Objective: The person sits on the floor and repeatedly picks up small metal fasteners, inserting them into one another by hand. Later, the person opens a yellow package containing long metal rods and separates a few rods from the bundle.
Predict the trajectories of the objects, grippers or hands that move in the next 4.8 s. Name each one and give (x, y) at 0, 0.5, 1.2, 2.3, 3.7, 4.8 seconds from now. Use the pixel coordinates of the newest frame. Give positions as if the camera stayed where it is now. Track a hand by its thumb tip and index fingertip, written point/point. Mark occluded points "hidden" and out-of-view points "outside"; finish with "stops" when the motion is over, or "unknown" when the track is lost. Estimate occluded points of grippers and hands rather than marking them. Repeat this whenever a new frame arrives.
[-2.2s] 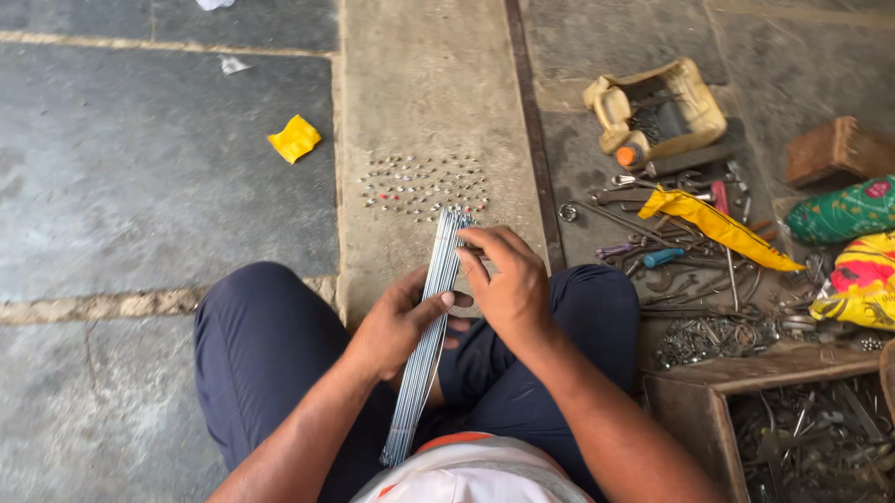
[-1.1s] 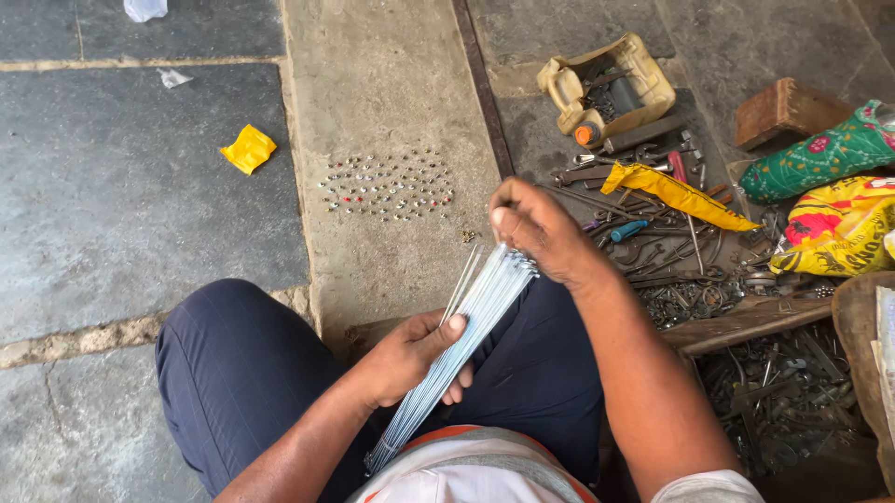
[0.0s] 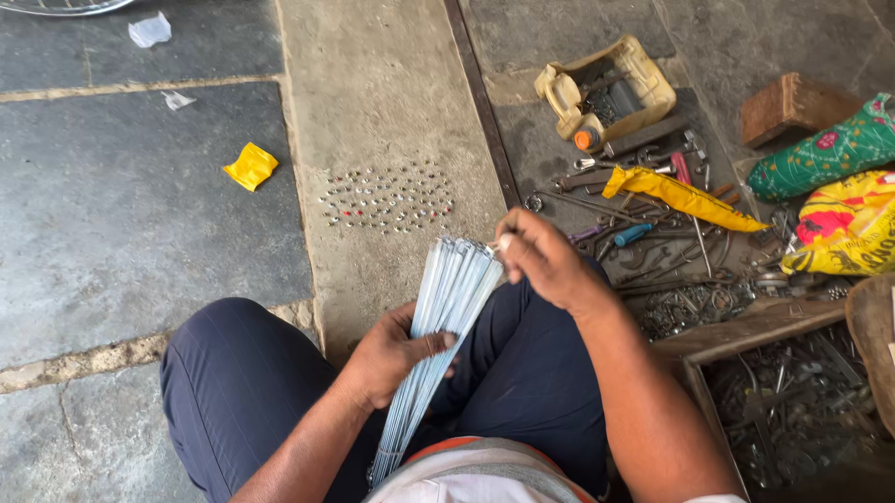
large bundle of metal spokes: (427, 356) (422, 353) (412, 355) (401, 353) (399, 356) (388, 352)
small bunch of metal spokes: hidden hidden hidden (450, 337) hidden (424, 331)
left hand: (454, 340)/(456, 319) (452, 353)/(437, 299) (441, 336)/(432, 307) (425, 324)/(433, 310) (441, 338)/(425, 313) (407, 315)/(413, 310)
right hand: (504, 239)/(502, 244) (506, 233)/(505, 242) (491, 251)/(480, 233) (489, 263)/(490, 250) (504, 241)/(505, 241) (421, 273)/(414, 270)

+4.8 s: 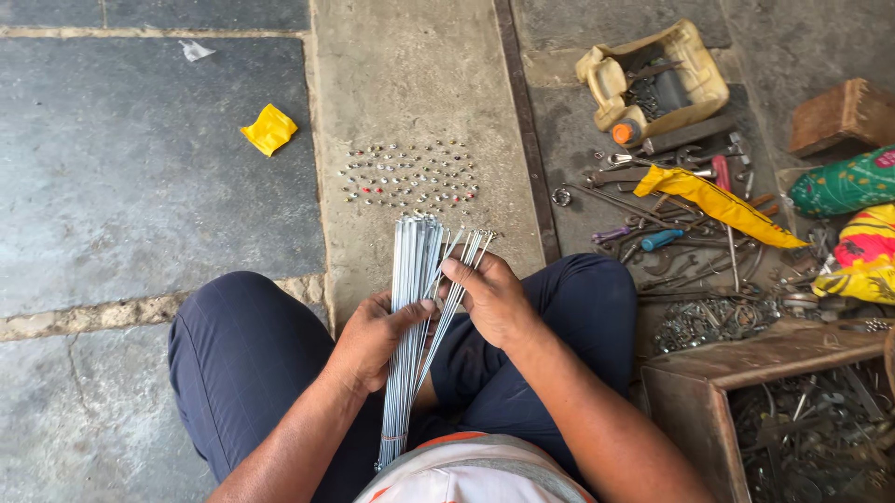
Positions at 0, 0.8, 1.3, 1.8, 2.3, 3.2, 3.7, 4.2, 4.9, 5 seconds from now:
large bundle of metal spokes: (406, 340) (384, 344) (389, 339) (392, 339) (380, 339) (357, 340) (363, 348) (340, 358) (294, 318) (288, 313)
small bunch of metal spokes: (445, 321) (413, 314) (421, 314) (420, 312) (398, 297) (344, 330) stops
single metal spoke: hidden hidden hidden hidden hidden (368, 280) (374, 292) (365, 294) (352, 298) (351, 301)
left hand: (428, 304)/(434, 299) (399, 310)/(400, 298) (416, 309)/(411, 292) (417, 307)/(413, 291) (389, 304)/(389, 294) (366, 306)/(362, 297) (378, 314)/(374, 302) (358, 303)/(355, 315) (289, 275)/(297, 274) (288, 272)/(294, 276)
right hand: (447, 262)/(439, 258) (412, 284)/(412, 289) (431, 277)/(429, 281) (428, 280)/(427, 285) (422, 282)/(409, 288) (387, 241)/(380, 250) (372, 234)/(378, 241) (414, 150)/(399, 151) (397, 321)/(382, 322) (394, 326)/(377, 328)

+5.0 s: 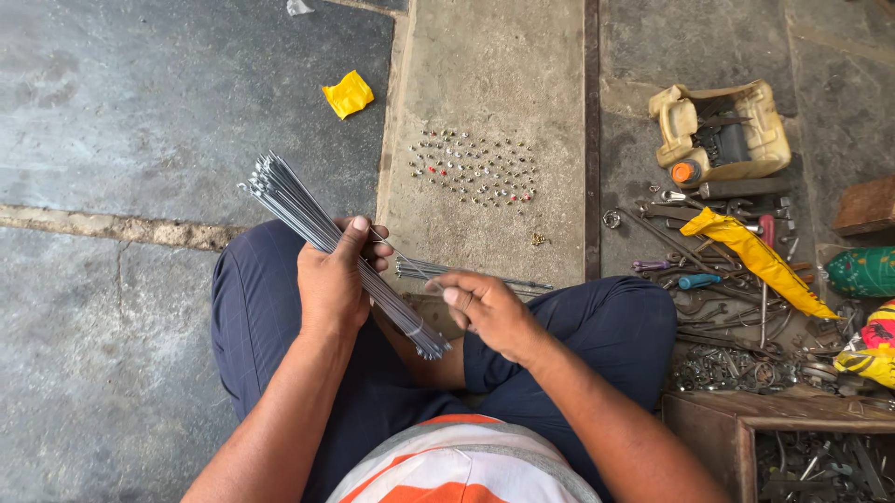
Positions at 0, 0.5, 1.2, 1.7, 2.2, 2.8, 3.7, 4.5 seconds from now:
large bundle of metal spokes: (351, 258) (335, 250) (315, 243) (303, 241) (312, 243) (332, 246) (414, 312) (412, 315)
single metal spoke: (410, 261) (397, 261) (392, 257) (399, 265) (403, 252) (411, 256) hidden hidden
left hand: (360, 219)/(364, 224) (357, 218)/(363, 225) (340, 213)/(349, 222) (318, 208)/(323, 212) (321, 212)/(325, 215) (352, 217)/(358, 222) (432, 276)/(431, 262) (433, 276)/(432, 267)
right hand: (444, 295)/(425, 293) (436, 298)/(423, 307) (454, 312)/(437, 315) (482, 295)/(451, 302) (481, 302)/(462, 296) (451, 288)/(433, 286) (435, 238)/(431, 228) (448, 241)/(445, 247)

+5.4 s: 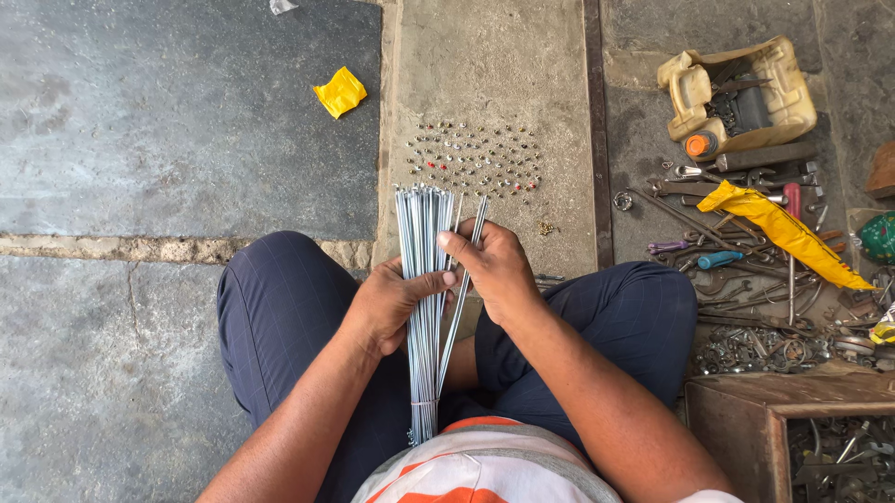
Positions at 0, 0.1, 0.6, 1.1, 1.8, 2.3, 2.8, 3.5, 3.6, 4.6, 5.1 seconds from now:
large bundle of metal spokes: (424, 314) (423, 314) (417, 311) (420, 315) (281, 214) (169, 260) (370, 317) (367, 307) (367, 303) (371, 310) (371, 314)
small bunch of metal spokes: (460, 293) (459, 290) (452, 288) (454, 289) (388, 296) (367, 298) (460, 217) (463, 216) (466, 220) (483, 235) (483, 235)
left hand: (449, 278)/(448, 271) (443, 270)/(444, 266) (434, 268)/(436, 263) (439, 272)/(442, 267) (264, 174)/(270, 178) (103, 231)/(121, 227) (374, 261)/(384, 260) (372, 262)/(381, 253) (372, 260)/(381, 250) (380, 260)/(383, 256) (380, 262)/(384, 259)
right hand: (448, 238)/(448, 244) (447, 236)/(447, 242) (449, 237)/(444, 239) (452, 242)/(448, 242) (374, 247)/(376, 243) (434, 323)/(436, 332) (501, 255)/(490, 246) (505, 249)/(493, 242) (511, 255)/(494, 246) (536, 279)/(529, 268) (539, 266)/(522, 256)

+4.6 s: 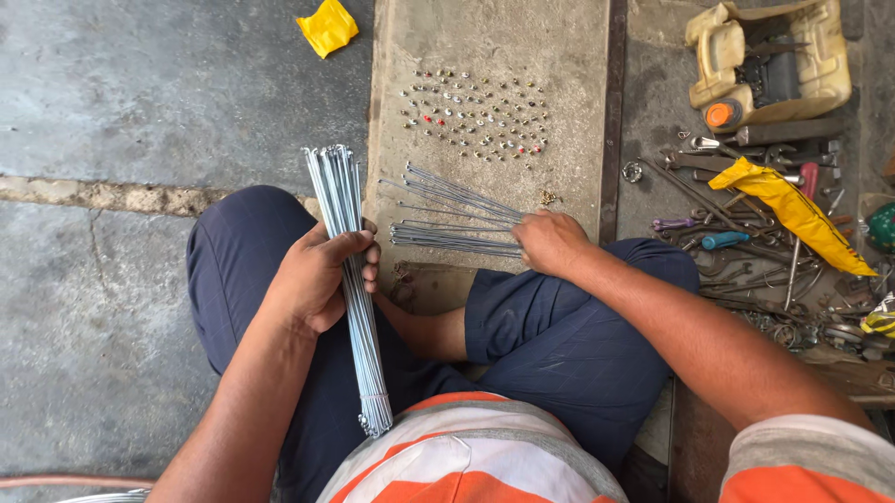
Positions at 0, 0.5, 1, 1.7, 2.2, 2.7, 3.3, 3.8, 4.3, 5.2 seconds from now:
large bundle of metal spokes: (355, 291) (355, 295) (361, 270) (349, 254) (338, 254) (357, 255) (278, 230) (292, 221) (379, 267) (378, 289)
small bunch of metal spokes: (464, 242) (465, 245) (442, 191) (371, 245) (358, 244) (374, 232) (305, 207) (322, 212) (410, 243) (483, 232)
left hand: (365, 236)/(369, 232) (366, 239)/(370, 235) (388, 206)/(378, 212) (345, 194)/(349, 204) (322, 202)/(327, 214) (358, 199)/(360, 209) (280, 179)/(290, 189) (276, 181)/(282, 192) (384, 206)/(388, 212) (397, 227)/(400, 230)
right hand: (530, 255)/(524, 242) (536, 242)/(518, 229) (508, 270)/(497, 264) (463, 328)/(476, 356) (454, 349)/(478, 368) (439, 319)/(463, 346) (492, 364)/(500, 380) (495, 344)/(504, 348) (487, 248)/(483, 235) (520, 206)/(521, 198)

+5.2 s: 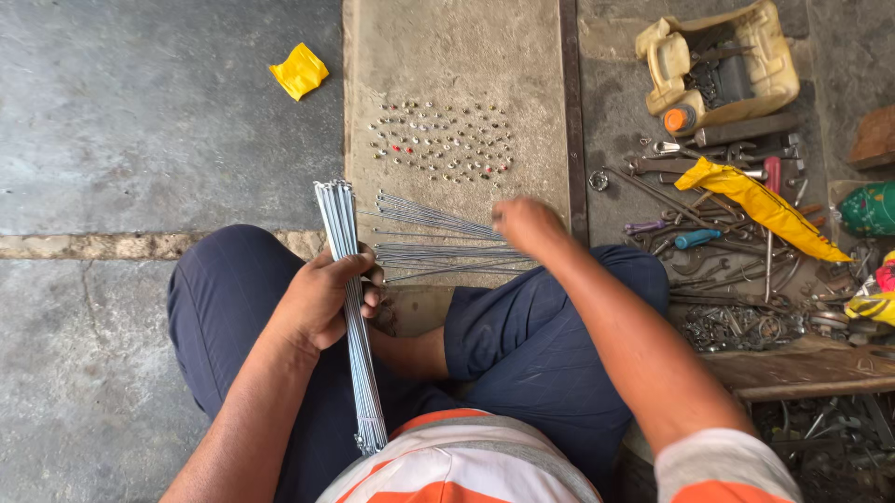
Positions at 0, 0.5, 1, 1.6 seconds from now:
large bundle of metal spokes: (352, 316) (374, 307) (378, 316) (372, 327)
left hand: (367, 256)/(371, 258) (386, 255)/(398, 250) (408, 274)/(401, 259) (393, 283)/(391, 267)
right hand: (495, 227)/(497, 219) (489, 186)/(495, 181) (512, 194)/(517, 180) (406, 238)/(393, 239)

